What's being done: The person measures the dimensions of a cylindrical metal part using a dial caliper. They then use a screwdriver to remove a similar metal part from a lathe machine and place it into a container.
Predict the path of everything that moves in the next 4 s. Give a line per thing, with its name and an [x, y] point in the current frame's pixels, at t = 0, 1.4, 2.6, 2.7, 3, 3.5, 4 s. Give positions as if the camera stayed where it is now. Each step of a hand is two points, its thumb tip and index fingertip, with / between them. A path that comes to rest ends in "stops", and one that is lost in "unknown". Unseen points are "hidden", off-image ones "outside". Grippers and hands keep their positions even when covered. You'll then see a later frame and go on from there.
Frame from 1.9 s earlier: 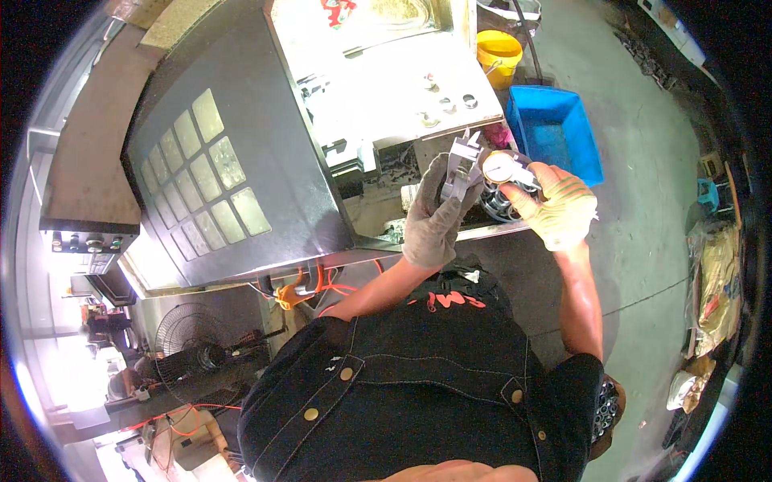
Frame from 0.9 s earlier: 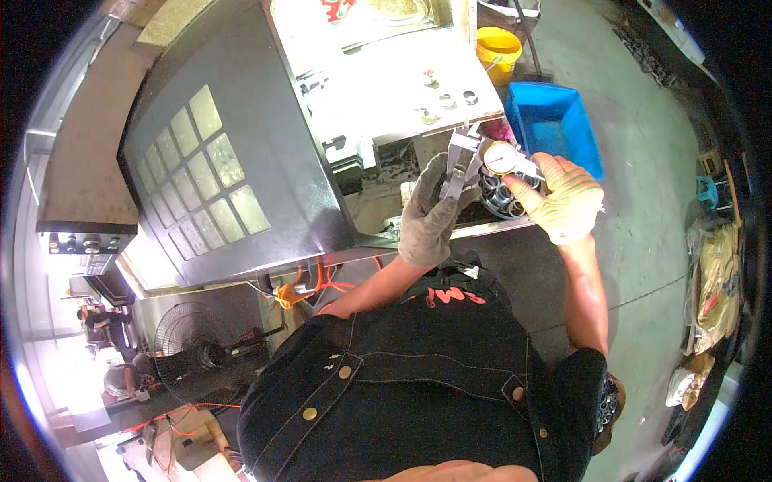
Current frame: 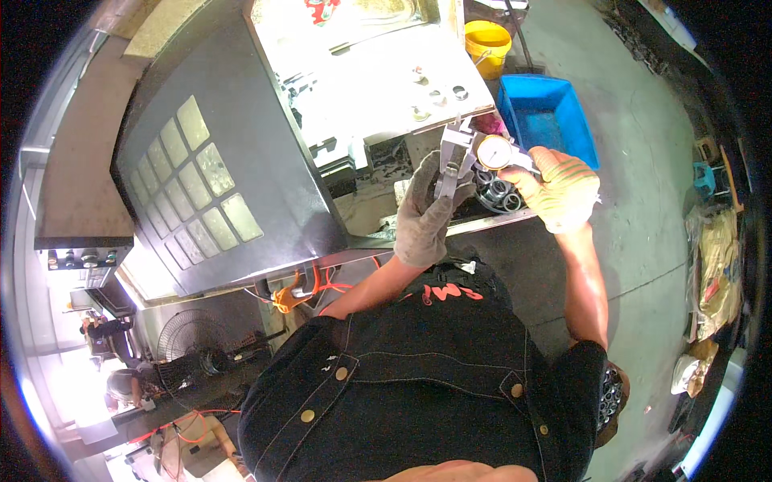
machined metal ring: [450, 171] [457, 185] [459, 186] [459, 186] [459, 192] [454, 192] [453, 186]
left hand: [448, 198]/[437, 153] [461, 198]/[459, 173] [461, 200]/[460, 174] [460, 200]/[460, 174] [466, 205]/[460, 174] [464, 209]/[459, 168] [461, 189]/[462, 169]
right hand: [502, 176]/[531, 158] [509, 178]/[542, 171] [508, 182]/[541, 169] [508, 182]/[542, 169] [514, 183]/[543, 168] [509, 183]/[534, 160] [506, 180]/[541, 172]

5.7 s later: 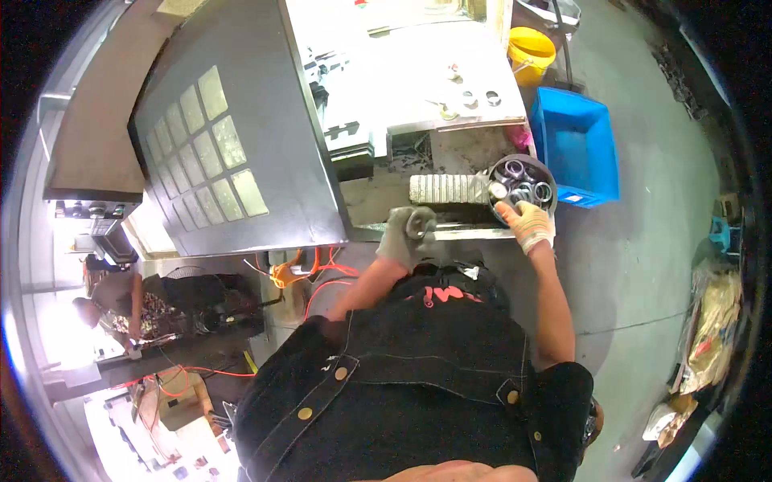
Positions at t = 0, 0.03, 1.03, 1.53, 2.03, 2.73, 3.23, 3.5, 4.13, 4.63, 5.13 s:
dial caliper: [498, 193] [498, 191] [469, 179] [455, 174] [449, 168] [459, 167] [459, 167] [459, 167] hidden hidden hidden
machined metal ring: [417, 224] [415, 226] [421, 244] [418, 233] [419, 235] [506, 200] hidden hidden hidden hidden hidden
orange air blow gun: [285, 274] [285, 274] [285, 274] [285, 274] [285, 274] [285, 274] [285, 274] [282, 272] [299, 286] [364, 399] [326, 430]
left hand: [422, 208]/[433, 208] [414, 210]/[427, 211] [423, 242]/[424, 236] [413, 232]/[418, 224] [406, 226]/[408, 220] [441, 230]/[440, 224] [322, 274]/[297, 260] [326, 285]/[315, 274] [331, 284]/[327, 267] [365, 383]/[368, 382] [333, 404]/[347, 415]
right hand: [498, 204]/[518, 211] [497, 201]/[517, 208] [491, 88]/[503, 98] [457, 187]/[453, 190] [448, 157]/[447, 160] [496, 205]/[507, 189] [490, 238]/[493, 231] [450, 263]/[458, 253] [394, 317]/[401, 307] [428, 415]/[428, 407] [299, 424]/[303, 421]

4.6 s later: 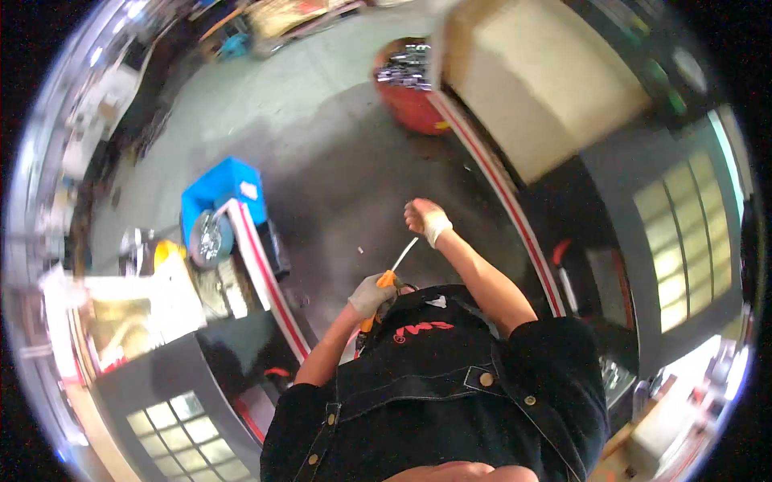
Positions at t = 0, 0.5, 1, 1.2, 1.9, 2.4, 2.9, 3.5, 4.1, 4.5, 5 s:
orange air blow gun: [386, 280] [480, 301] [531, 290] [537, 307] [491, 276] [512, 292] [594, 267] [615, 215] [636, 205] [633, 195] [627, 205]
dark sliding lathe door with grid window: [675, 241] [675, 241] [675, 241] [675, 241] [676, 247] [670, 192] [652, 129] stops
rough metal ring blank: hidden hidden hidden [606, 351] hidden hidden [616, 217] [642, 163] stops
left hand: [394, 289]/[397, 286] [460, 311]/[470, 287] [501, 293]/[511, 272] [508, 304]/[522, 287] [474, 285]/[485, 267] [493, 293]/[507, 282] [572, 268]/[572, 257] [593, 220]/[587, 212] [615, 208]/[607, 200] [612, 202]/[603, 195] [606, 212]/[602, 200]
right hand: [410, 203]/[405, 208] [543, 335]/[539, 332] [599, 352]/[600, 350] [598, 357]/[600, 354] [626, 351]/[628, 340] [627, 295]/[622, 282] [626, 220]/[617, 212] [630, 154]/[637, 157] [634, 158]/[637, 158] stops

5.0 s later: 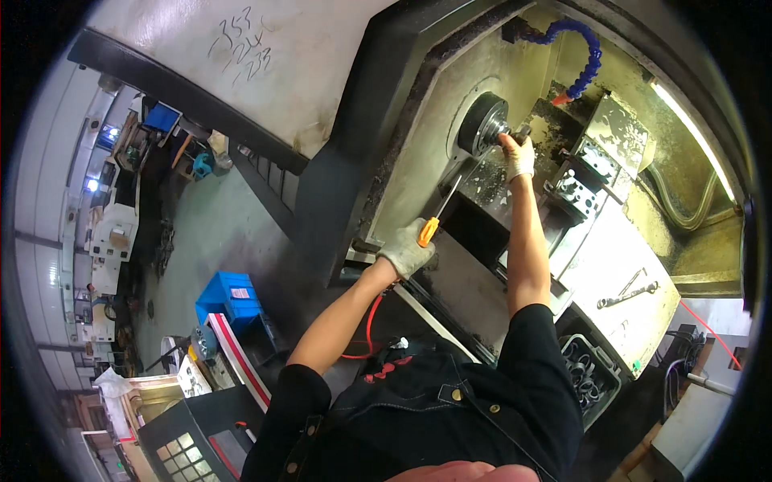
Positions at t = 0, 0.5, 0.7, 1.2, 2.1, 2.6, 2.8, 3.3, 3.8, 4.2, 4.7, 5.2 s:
orange air blow gun: [428, 231] [452, 222] [469, 192] [462, 204] [433, 239] [363, 306] [296, 292] [275, 189] [275, 194] [311, 191] [326, 158] [291, 303]
dark sliding lathe door with grid window: [275, 187] [275, 187] [275, 187] [275, 187] [275, 187] [275, 187] [275, 187] [275, 187] [275, 187] [275, 187] [257, 182] [293, 189]
rough metal ring blank: [522, 134] [518, 142] [506, 161] [511, 151] [504, 134] [498, 132] [504, 129] [495, 127] [498, 133] [486, 133] [486, 133] hidden
half-machined metal ring: [503, 133] [502, 150] [500, 166] [504, 164] [511, 145] hidden hidden hidden hidden hidden hidden [389, 334]
left hand: [430, 245]/[427, 231] [453, 234]/[449, 223] [462, 209]/[453, 201] [458, 217]/[452, 208] [434, 249]/[426, 238] [379, 308]/[378, 291] [313, 293]/[309, 281] [283, 196]/[274, 169] [281, 187]/[270, 156] [321, 194]/[310, 174] [328, 177]/[312, 159] [298, 305]/[288, 292]
right hand: [499, 136]/[508, 133] [514, 136]/[511, 140] [507, 147]/[504, 152] [509, 146]/[511, 147] [494, 140]/[508, 126] [498, 135]/[505, 129] [501, 135]/[510, 129] [503, 134]/[508, 133] [504, 137]/[508, 136] [446, 220]/[444, 208] [353, 278]/[363, 251] [402, 311]/[414, 292]

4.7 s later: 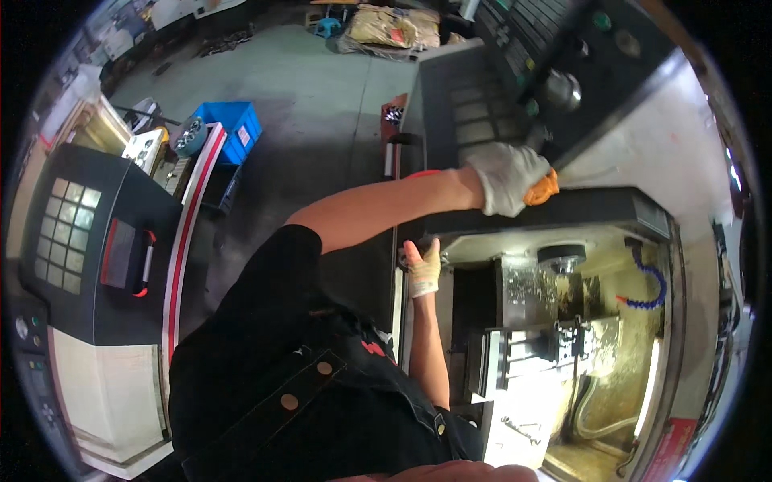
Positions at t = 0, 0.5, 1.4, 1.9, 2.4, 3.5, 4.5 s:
orange air blow gun: [542, 188] [346, 203] [412, 197] [359, 215] [226, 229] [176, 250] [128, 286]
gray sliding lathe door with grid window: [75, 235] [75, 235] [75, 235] [75, 235] [75, 235] [72, 214] [61, 327]
dark sliding lathe door with grid window: [476, 127] [423, 119] [439, 176] [138, 262] stops
half-machined metal ring: hidden [364, 273] [362, 335] [361, 354] [239, 165] hidden [98, 267]
left hand: [526, 195]/[534, 177] [350, 211]/[356, 194] [408, 201]/[422, 187] [357, 224]/[366, 212] [229, 234]/[226, 223] [180, 247]/[169, 241] [128, 280]/[129, 289]
right hand: [411, 244]/[429, 234] [427, 303]/[439, 298] [422, 419]/[439, 420] [401, 380]/[403, 373] [289, 171]/[288, 180] [141, 178]/[138, 191] [104, 271]/[107, 277]

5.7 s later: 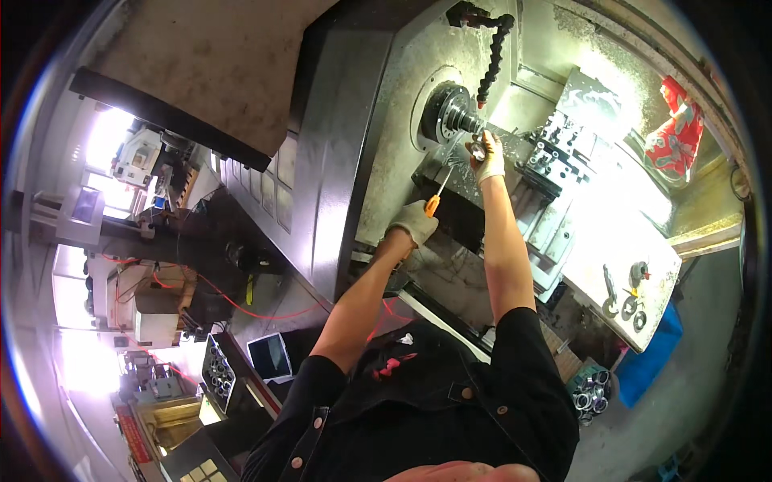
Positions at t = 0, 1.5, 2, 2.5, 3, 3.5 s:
orange air blow gun: [432, 206] [256, 201] [252, 197] [273, 190] [255, 198] [494, 203]
gray sliding lathe door with grid window: [283, 187] [283, 187] [283, 187] [283, 187] [302, 178] [293, 173]
half-machined metal ring: [478, 152] [478, 125] [476, 125] [460, 133] stops
shiny metal ring: [478, 129] hidden [478, 149] [359, 276] hidden hidden
left hand: [433, 219]/[427, 213] [258, 198]/[258, 181] [255, 188]/[256, 171] [273, 189]/[266, 165] [274, 212]/[267, 184] [497, 223]/[493, 215]
right hand: [486, 130]/[486, 133] [483, 121]/[487, 120] [476, 125]/[488, 120] [377, 282]/[379, 261] [362, 293]/[375, 277] [387, 311]/[387, 293]

